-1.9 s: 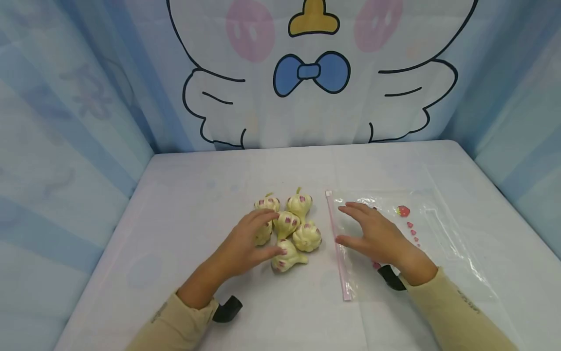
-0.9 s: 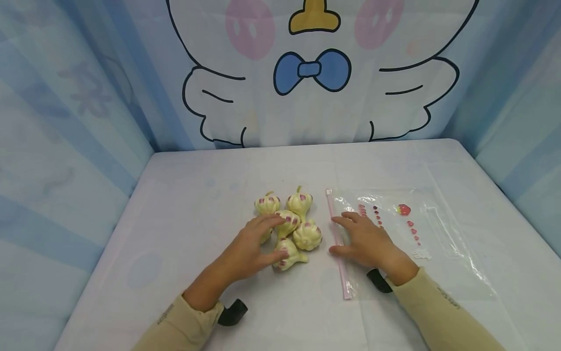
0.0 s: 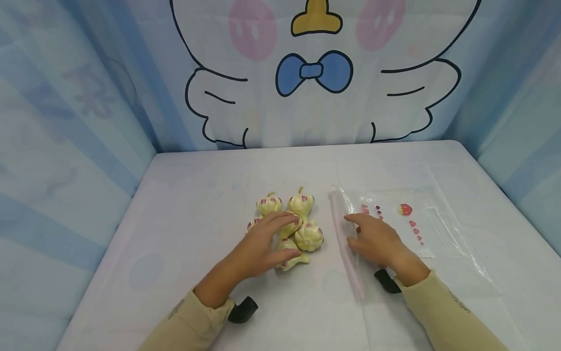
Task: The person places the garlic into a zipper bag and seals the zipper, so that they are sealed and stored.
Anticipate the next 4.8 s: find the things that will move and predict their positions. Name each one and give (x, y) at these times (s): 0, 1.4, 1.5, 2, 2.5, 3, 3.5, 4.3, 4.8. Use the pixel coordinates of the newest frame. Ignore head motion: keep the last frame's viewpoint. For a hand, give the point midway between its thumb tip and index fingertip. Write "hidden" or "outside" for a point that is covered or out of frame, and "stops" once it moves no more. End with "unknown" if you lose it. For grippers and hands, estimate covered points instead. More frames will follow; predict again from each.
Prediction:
clear zipper bag with pink seal: (407, 241) (402, 242) (401, 242) (394, 243) (377, 239) (380, 225) (378, 221) stops
left hand: (301, 235) (341, 230) (343, 229) (349, 232) (345, 233) (343, 232) (343, 230) (341, 229) (338, 226)
right hand: (348, 226) (347, 233) (346, 234) (350, 229) (372, 218) (406, 200) (401, 202) (409, 199) (400, 203)

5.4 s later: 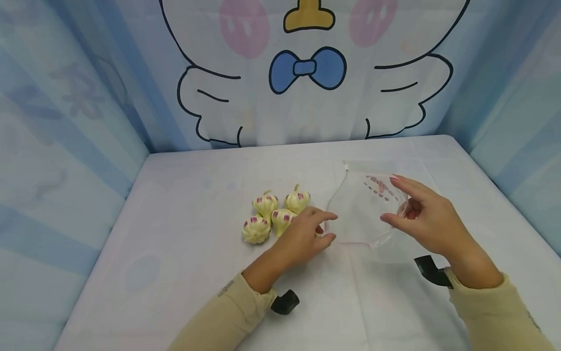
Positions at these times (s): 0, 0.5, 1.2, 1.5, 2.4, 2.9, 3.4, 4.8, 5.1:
garlic bulb with purple marks: (284, 251) (284, 251) (284, 251) (284, 251) (285, 254) (287, 258) (295, 247) (334, 216) (339, 215)
left hand: (337, 226) (317, 222) (295, 233) (292, 238) (290, 249) (292, 256) (297, 249) (337, 216) (340, 216)
right hand: (387, 198) (385, 198) (383, 198) (383, 198) (382, 198) (382, 199) (380, 200) (376, 204) (375, 204)

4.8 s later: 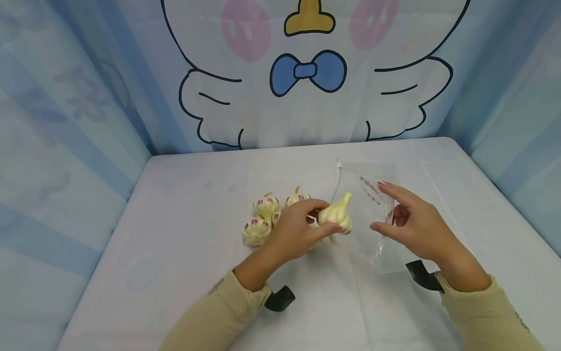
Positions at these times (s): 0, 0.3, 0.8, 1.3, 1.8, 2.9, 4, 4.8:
garlic bulb with purple marks: (335, 217) (340, 217) (337, 218) (335, 220) (336, 219) (366, 216) stops
left hand: (337, 218) (341, 218) (338, 219) (337, 220) (336, 219) (334, 221) (275, 220) (265, 225)

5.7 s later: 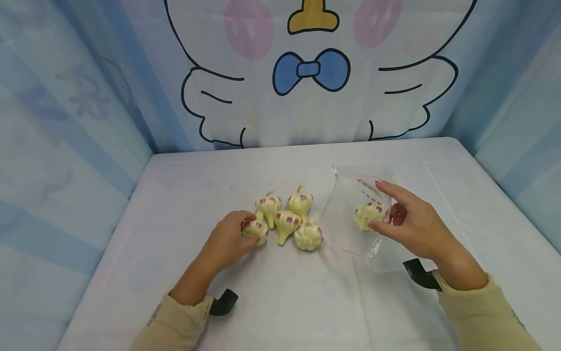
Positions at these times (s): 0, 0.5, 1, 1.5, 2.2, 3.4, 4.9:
garlic bulb with purple marks: (255, 230) (257, 224) (279, 221) (309, 214) (341, 225) (348, 233) (352, 233)
left hand: (259, 228) (263, 223) (285, 221) (313, 219) (337, 225) (347, 228) (345, 228)

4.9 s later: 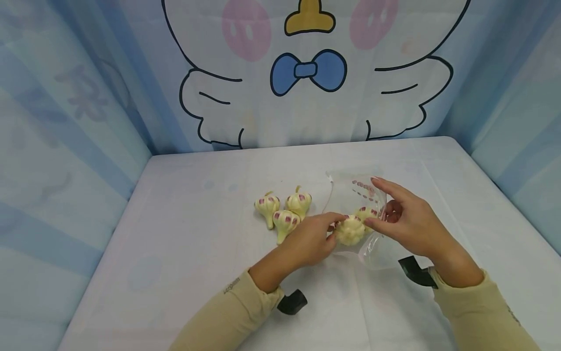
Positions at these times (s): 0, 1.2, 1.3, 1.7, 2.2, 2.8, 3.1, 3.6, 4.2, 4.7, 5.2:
garlic bulb with purple marks: (350, 231) (361, 229) stops
garlic bulb with purple marks: (266, 206) (266, 206) (266, 206) (266, 206) (268, 205) (264, 208) (263, 207) (260, 207) (257, 202) (288, 205) (324, 216)
left hand: (342, 226) (343, 227) (336, 225) (307, 215) (274, 200) (268, 201) (266, 203) (264, 205) (261, 201) (288, 205) (323, 216)

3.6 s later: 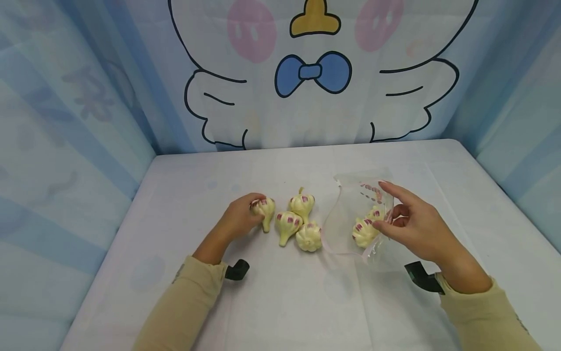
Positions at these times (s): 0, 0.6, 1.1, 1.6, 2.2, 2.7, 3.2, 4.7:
garlic bulb with purple marks: (264, 209) (260, 204) (292, 207) (327, 219) (347, 225) (355, 229) (354, 234) (365, 233)
left hand: (267, 206) (264, 202) (292, 206) (327, 218) (345, 224) (350, 227) (350, 231) (360, 231)

